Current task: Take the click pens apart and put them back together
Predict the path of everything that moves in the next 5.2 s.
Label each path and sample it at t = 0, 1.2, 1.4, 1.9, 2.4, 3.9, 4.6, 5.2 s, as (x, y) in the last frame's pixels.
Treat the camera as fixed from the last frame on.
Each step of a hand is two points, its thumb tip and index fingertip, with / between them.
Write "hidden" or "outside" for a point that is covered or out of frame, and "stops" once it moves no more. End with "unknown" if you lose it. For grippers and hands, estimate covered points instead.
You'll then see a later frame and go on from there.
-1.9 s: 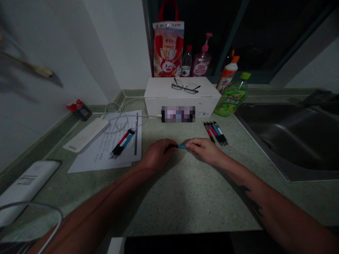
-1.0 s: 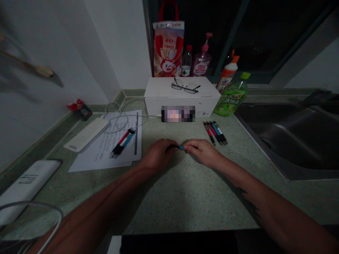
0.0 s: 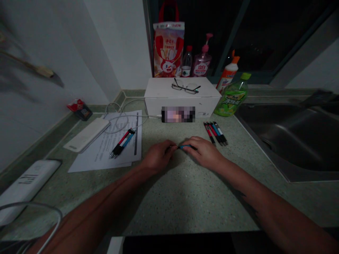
blue click pen: (185, 146) (189, 143) (192, 142) (191, 141) (185, 141) stops
black pen grip section: (171, 147) (163, 143) (162, 143) (163, 144) (166, 145) (168, 146) (167, 145) (174, 151)
thin white pen refill: hidden (172, 140) (172, 140) (174, 139) (178, 143) (186, 143) (185, 149) hidden
left hand: (175, 147)/(176, 150) (166, 142)/(168, 143) (166, 143)/(168, 143) (166, 143)/(168, 144) (169, 145)/(172, 145) (172, 146)/(174, 146) (170, 145)/(170, 140) (181, 155)/(181, 149)
right hand: (184, 147)/(181, 148) (193, 144)/(186, 146) (196, 141)/(187, 143) (193, 139)/(190, 140) (186, 140)/(182, 140) (194, 140)/(191, 143) (196, 149)/(194, 151) (181, 158)/(178, 153)

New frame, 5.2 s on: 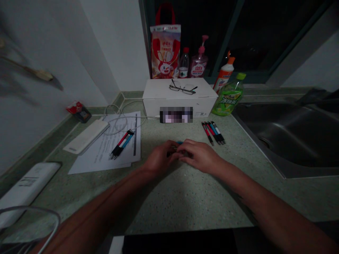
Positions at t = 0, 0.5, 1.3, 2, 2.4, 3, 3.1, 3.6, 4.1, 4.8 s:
black pen grip section: (172, 151) (174, 149) (182, 144) (178, 147) (184, 148) (183, 156) (182, 153) (182, 147) stops
left hand: (180, 154)/(180, 148) (180, 153)/(181, 144) (172, 146)/(176, 147) (173, 147)/(177, 146) (170, 146)/(172, 145) (167, 148)/(169, 150) (168, 148)/(170, 149) (174, 149)/(175, 147) stops
right hand: (179, 157)/(177, 153) (178, 155)/(176, 152) (180, 148)/(181, 143) (180, 145)/(180, 153) (183, 150)/(179, 148) (182, 158)/(181, 157) (182, 156)/(182, 154) (182, 149)/(181, 148) (182, 146)/(178, 147) (180, 149)/(179, 143)

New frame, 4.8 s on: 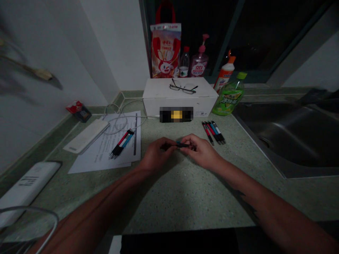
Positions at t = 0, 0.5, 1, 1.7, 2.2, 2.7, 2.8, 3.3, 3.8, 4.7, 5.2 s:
blue click pen: (179, 142) (179, 142) (179, 142) (179, 142) (179, 142) (179, 142) (179, 142) (179, 142) (186, 141) (187, 141) (183, 145)
black pen grip section: (183, 145) (180, 146) (183, 145) (183, 145) (182, 151) (182, 156) stops
left hand: (175, 147)/(176, 146) (174, 147)/(175, 146) (174, 147)/(175, 146) (173, 146)/(175, 146) (174, 153)/(177, 151) (171, 147)/(173, 148) (171, 147)/(173, 148) (170, 148)/(171, 150) (179, 148)/(183, 146) (170, 138)/(174, 138) (173, 143)/(175, 142)
right hand: (180, 150)/(180, 143) (182, 146)/(182, 150) (181, 148)/(180, 144) (181, 147)/(182, 148) (183, 144)/(187, 153) (189, 149)/(188, 151) (190, 149)/(188, 151) (188, 149)/(188, 152) (188, 142)/(184, 138) (189, 143)/(184, 140) (186, 146)/(180, 143)

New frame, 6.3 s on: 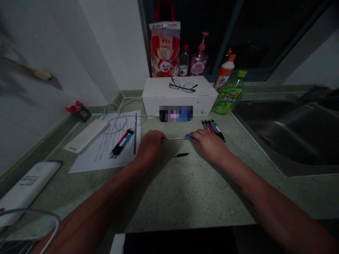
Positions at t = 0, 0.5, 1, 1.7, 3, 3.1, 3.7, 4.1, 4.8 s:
blue click pen: (189, 138) (183, 136) (183, 134) (183, 136) (182, 142) (182, 140) stops
black pen grip section: (182, 155) (183, 154) (166, 134) (167, 135) (169, 142) stops
left hand: (162, 139)/(164, 141) (180, 153)/(181, 148) (163, 136)/(164, 136) (163, 137)/(165, 137) (171, 142)/(172, 142) (171, 142)/(171, 138) (171, 141)/(171, 141) (171, 142)/(171, 139) (170, 143)/(171, 142)
right hand: (193, 139)/(188, 138) (193, 141)/(179, 134) (196, 140)/(181, 133) (195, 141)/(179, 135) (186, 142)/(179, 141) (187, 142)/(180, 141) (187, 142)/(180, 141) (187, 142)/(180, 141) (186, 139)/(184, 136)

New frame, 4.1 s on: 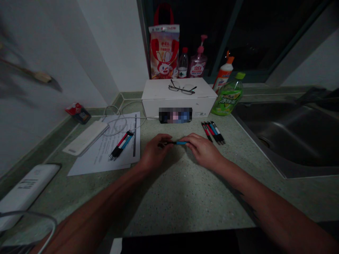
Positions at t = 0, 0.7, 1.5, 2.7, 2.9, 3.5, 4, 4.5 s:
blue click pen: (182, 143) (183, 142) (186, 141) (219, 130) stops
black pen grip section: (169, 143) (169, 143) (178, 151) hidden hidden hidden (223, 138) (223, 138)
blue click pen: (127, 142) (127, 142) (127, 142) hidden hidden (138, 137) (177, 148) (180, 144)
black pen grip section: (118, 152) (118, 152) (118, 152) hidden hidden hidden hidden (172, 146)
left hand: (170, 145)/(171, 141) (170, 145)/(171, 144) (178, 155)/(178, 154) (130, 136)/(129, 135) (131, 138)/(131, 137) (136, 136)/(137, 135) (169, 153)/(176, 144) (171, 149)/(175, 143)
right hand: (187, 144)/(179, 143) (186, 141)/(184, 138) (187, 137)/(189, 120) (219, 125)/(220, 121) (216, 125)/(218, 120) (197, 132)/(194, 128) (176, 152)/(177, 145) (185, 141)/(182, 142)

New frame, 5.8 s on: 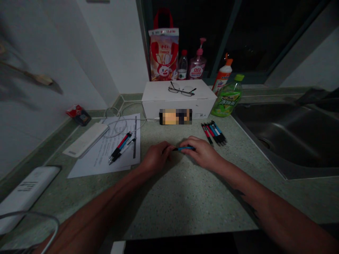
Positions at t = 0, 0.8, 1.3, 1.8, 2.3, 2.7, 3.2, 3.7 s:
blue click pen: (184, 148) (184, 150) (184, 149) (187, 145) (194, 147) (186, 146) stops
black pen grip section: (174, 150) (173, 151) (171, 152) (161, 146) (162, 147) (163, 147) (170, 151) (167, 150)
thin white pen refill: hidden hidden hidden (170, 140) (172, 141) (174, 141) (178, 149) (182, 145)
left hand: (172, 147)/(171, 156) (174, 149)/(173, 154) (175, 154)/(177, 151) (164, 144)/(166, 143) (165, 145)/(167, 144) (167, 146)/(169, 145) (174, 151)/(178, 148) (171, 150)/(172, 148)
right hand: (182, 150)/(179, 149) (182, 152)/(180, 150) (182, 152)/(179, 150) (189, 146)/(185, 144) (195, 148)/(189, 148) (185, 148)/(182, 145) (182, 149)/(180, 150) (190, 143)/(188, 146)

